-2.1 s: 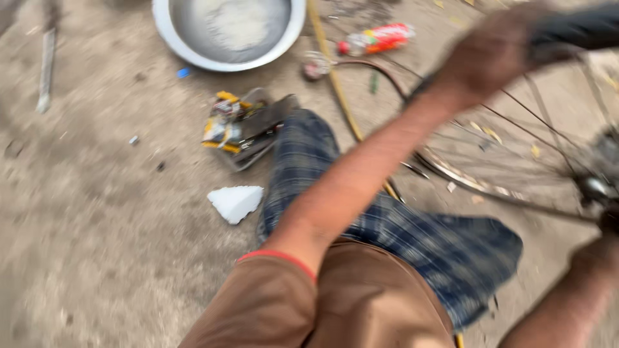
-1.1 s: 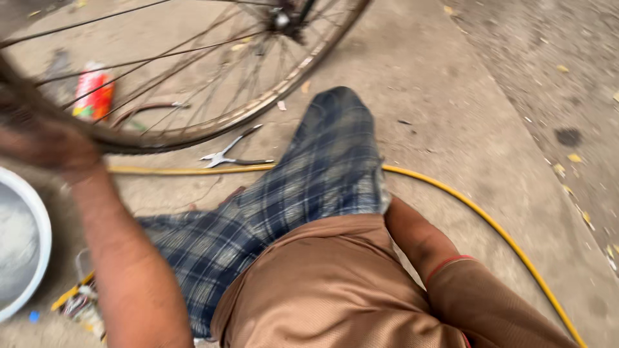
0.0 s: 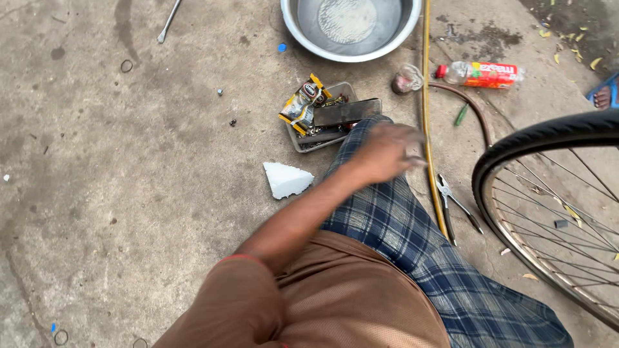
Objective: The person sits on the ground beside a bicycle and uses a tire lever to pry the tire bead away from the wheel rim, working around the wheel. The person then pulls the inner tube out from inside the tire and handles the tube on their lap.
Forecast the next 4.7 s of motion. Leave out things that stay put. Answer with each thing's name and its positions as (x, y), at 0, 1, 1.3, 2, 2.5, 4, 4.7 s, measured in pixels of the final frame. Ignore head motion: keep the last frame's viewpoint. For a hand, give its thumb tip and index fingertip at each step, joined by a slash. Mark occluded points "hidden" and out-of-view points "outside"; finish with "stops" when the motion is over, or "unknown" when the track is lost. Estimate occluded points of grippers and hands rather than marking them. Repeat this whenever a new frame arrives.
bicycle front wheel with black tire: (566, 217) (566, 217) (566, 217) (566, 217) outside outside outside
metal tire lever with brown handle: hidden hidden hidden (434, 169) outside outside outside
left hand: (420, 165)/(420, 139) (286, 201)/(271, 169) (287, 199)/(272, 167) (360, 157)/(360, 131) (586, 154)/(580, 148) outside outside/(615, 104)
right hand: (529, 305)/(547, 305) (415, 201)/(412, 199) (407, 194)/(415, 196) (444, 189)/(446, 187) outside outside outside

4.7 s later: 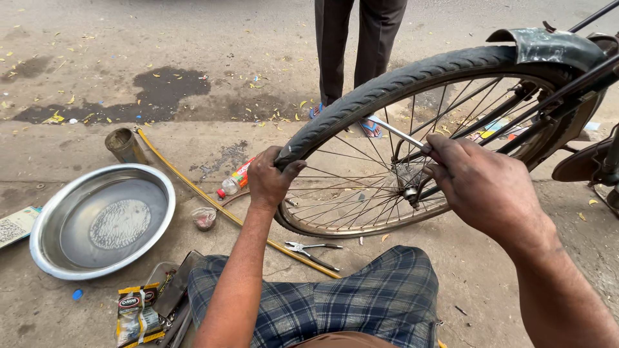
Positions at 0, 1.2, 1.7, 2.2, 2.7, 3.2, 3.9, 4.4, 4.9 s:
bicycle front wheel with black tire: (406, 155) (413, 163) (423, 161) (413, 156) (413, 156) (413, 156) (412, 166) stops
metal tire lever with brown handle: (408, 138) (471, 91) (403, 134) (414, 141) (420, 140) (414, 127) (405, 139) (400, 183) (407, 177)
metal tire lever with dark handle: hidden (346, 86) (340, 113) (369, 166) (374, 176) (407, 160) (458, 156) (366, 119) hidden
left hand: (307, 164)/(285, 157) (369, 107)/(351, 109) (369, 120)/(340, 113) (380, 161)/(371, 161) (370, 146)/(404, 163) (407, 167)/(415, 144) (416, 172)/(355, 142) (413, 173)/(378, 153) (418, 175)/(382, 158)
right hand: (431, 168)/(436, 140) (502, 100)/(510, 92) (395, 158)/(411, 142) (419, 180)/(420, 164) (403, 190)/(410, 169) (407, 189)/(400, 181) (437, 172)/(426, 172) (385, 128)/(393, 119) (379, 115)/(378, 109)

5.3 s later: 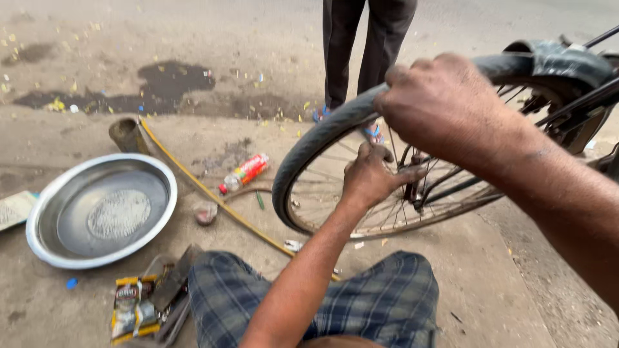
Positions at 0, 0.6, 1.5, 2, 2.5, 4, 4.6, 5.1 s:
bicycle front wheel with black tire: (411, 159) (419, 150) (412, 165) (416, 163) (418, 159) (425, 164) (425, 160) (425, 155)
metal tire lever with brown handle: (414, 174) (422, 136) (397, 140) (398, 141) (418, 141) (424, 194) (494, 85) (443, 142)
metal tire lever with dark handle: hidden hidden (354, 172) (484, 216) hidden hidden hidden hidden
left hand: (427, 177)/(388, 163) (407, 175)/(396, 158) (384, 172)/(375, 158) (396, 175)/(382, 160) (379, 191)/(375, 154) (402, 106)/(362, 99) (407, 103)/(366, 102) (409, 116)/(366, 100)
right hand: (402, 114)/(401, 103) (364, 136)/(368, 135) (360, 183)/(366, 178) (447, 205)/(439, 216) (415, 158)/(422, 149) (423, 202)/(424, 199) (520, 77)/(537, 76) (447, 151)/(444, 158)

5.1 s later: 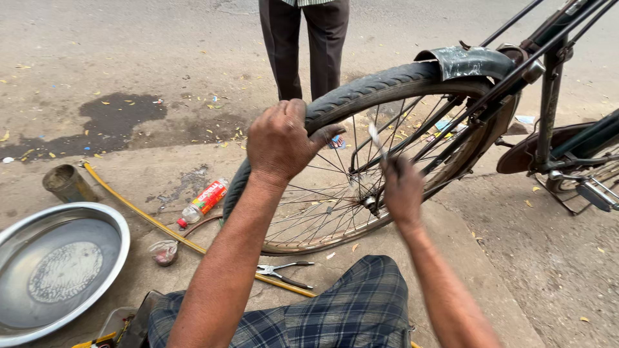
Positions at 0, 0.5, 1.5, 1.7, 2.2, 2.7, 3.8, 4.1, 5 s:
bicycle front wheel with black tire: (363, 164) (355, 169) (360, 164) (358, 164) (358, 172) (353, 174) (371, 162) (367, 165) (358, 163)
metal tire lever with brown handle: (380, 148) (336, 124) (277, 167) (281, 187) (286, 224) (281, 227) (429, 144) (412, 151) (368, 92)
left hand: (341, 129)/(298, 119) (279, 158)/(255, 154) (246, 198)/(235, 196) (242, 195)/(237, 197) (228, 227)/(235, 206) (225, 233)/(234, 214) (300, 119)/(273, 133) (320, 112)/(285, 105) (272, 138)/(263, 142)
right hand: (385, 155)/(385, 162) (360, 122)/(371, 119) (297, 166)/(311, 164) (256, 168)/(258, 162) (292, 234)/(296, 225) (294, 249)/(298, 244) (413, 146)/(408, 147) (399, 159)/(396, 166) (393, 77)/(396, 79)

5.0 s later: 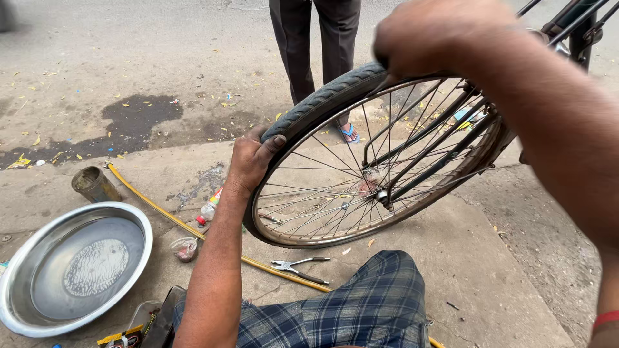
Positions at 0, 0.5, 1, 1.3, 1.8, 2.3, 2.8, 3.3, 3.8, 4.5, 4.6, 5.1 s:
bicycle front wheel with black tire: (372, 159) (372, 158) (375, 163) (371, 161) (360, 162) (373, 158) (373, 155) (375, 154) (377, 152) (368, 158) (366, 155) (369, 152)
metal tire lever with brown handle: (380, 87) (333, 172) (326, 165) (321, 160) (391, 278) (392, 229) (441, 107) (417, 64) (409, 131) (337, 92) (350, 130) (389, 245)
left hand: (283, 137)/(276, 141) (284, 152)/(263, 147) (266, 156)/(255, 163) (269, 171)/(252, 162) (242, 210)/(251, 208) (330, 98)/(295, 105) (328, 106)/(292, 112) (324, 102)/(291, 109) (322, 105)/(288, 108) (281, 128)/(264, 132) (281, 124)/(266, 132) (243, 195)/(248, 189)
right hand: (407, 70)/(409, 72) (345, 177)/(349, 174) (296, 118)/(301, 115) (337, 176)/(338, 171) (399, 289)/(399, 283) (395, 239)/(397, 234) (453, 118)/(461, 113) (438, 56)/(455, 48) (405, 124)/(408, 135) (351, 80)/(364, 74) (341, 89)/(349, 87) (400, 259)/(400, 253)

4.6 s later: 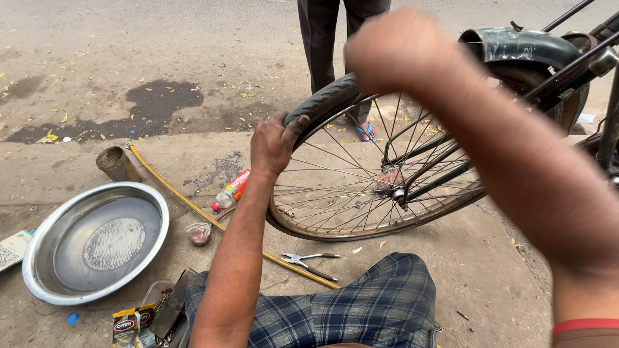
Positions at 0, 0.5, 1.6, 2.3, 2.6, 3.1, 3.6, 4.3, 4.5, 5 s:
metal tire lever with brown handle: (379, 128) (405, 248) (499, 78) (443, 160) (408, 145) (382, 94) (345, 166) (364, 180) (407, 251) (456, 210)
left hand: (308, 118)/(291, 125) (262, 186)/(267, 181) (362, 100)/(327, 101) (360, 98)/(329, 95) (334, 114)/(306, 109) (319, 116)/(301, 119) (296, 148)/(278, 146) (280, 171)/(272, 160) (264, 189)/(266, 185) (380, 87)/(339, 90)
right hand: (376, 86)/(383, 84) (416, 263)/(416, 257) (526, 71)/(521, 71) (451, 155)/(449, 154) (429, 157)/(425, 151) (407, 80)/(417, 86) (356, 174)/(359, 166) (373, 193)/(376, 188) (413, 265)/(414, 263) (459, 225)/(453, 220)

